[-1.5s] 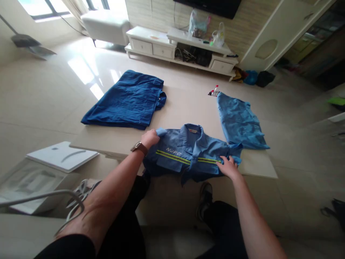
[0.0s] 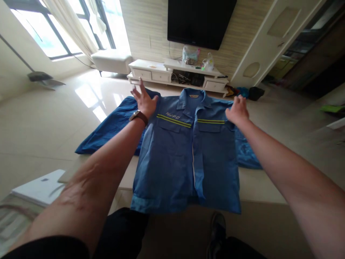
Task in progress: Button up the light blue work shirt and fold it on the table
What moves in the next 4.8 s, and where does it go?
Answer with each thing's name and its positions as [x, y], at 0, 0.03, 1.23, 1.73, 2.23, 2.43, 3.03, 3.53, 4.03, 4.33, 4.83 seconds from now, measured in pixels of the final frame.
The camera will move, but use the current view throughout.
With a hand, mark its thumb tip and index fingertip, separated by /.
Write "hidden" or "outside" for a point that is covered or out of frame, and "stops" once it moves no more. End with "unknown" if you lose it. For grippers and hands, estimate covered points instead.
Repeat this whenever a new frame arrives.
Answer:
left hand: [156, 100]/[144, 85] [161, 103]/[146, 85] [178, 180]/[177, 173] [186, 186]/[184, 182] [189, 189]/[186, 184] stops
right hand: [227, 110]/[231, 101] [223, 113]/[227, 102] [211, 195]/[205, 182] [197, 205]/[188, 186] [198, 203]/[189, 187] [198, 203]/[189, 187] [197, 203]/[189, 187] stops

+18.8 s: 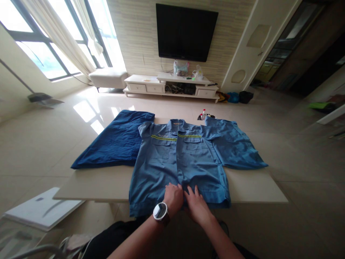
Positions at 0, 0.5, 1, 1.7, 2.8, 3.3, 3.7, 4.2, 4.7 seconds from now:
right hand: [188, 207]/[182, 191] [188, 206]/[183, 191] [188, 207]/[183, 191] [188, 207]/[183, 191] [188, 207]/[183, 191] [187, 207]/[182, 192] [186, 206]/[179, 190] [185, 207]/[175, 195] [184, 208]/[176, 196]

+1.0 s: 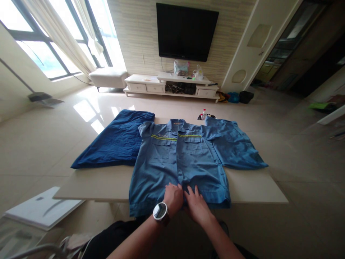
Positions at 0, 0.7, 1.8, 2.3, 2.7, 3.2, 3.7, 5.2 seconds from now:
left hand: [180, 195]/[178, 187] [180, 195]/[178, 186] [180, 194]/[178, 185] [180, 195]/[178, 186] [179, 193]/[179, 190] [175, 191]/[176, 189] [176, 191]/[176, 189] [179, 196]/[186, 188]
right hand: [188, 207]/[183, 191] [188, 207]/[183, 191] [188, 207]/[183, 191] [187, 207]/[182, 192] [186, 206]/[179, 190] [185, 207]/[175, 195] [184, 208]/[176, 196] [194, 188]/[189, 184]

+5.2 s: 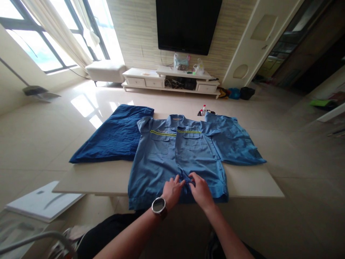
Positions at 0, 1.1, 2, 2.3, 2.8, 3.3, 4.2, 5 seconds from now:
left hand: [178, 190]/[185, 182] [174, 187]/[179, 181] [176, 178]/[180, 179] [180, 180]/[184, 183] [181, 178]/[185, 180] [182, 178]/[183, 179] [181, 182]/[184, 183] [179, 181]/[184, 178]
right hand: [193, 183]/[188, 179] [198, 175]/[196, 171] [193, 174]/[192, 176] [187, 178]/[187, 181] [187, 182]/[185, 181] [188, 178]/[188, 179] [186, 180]/[185, 182] [185, 181]/[185, 180]

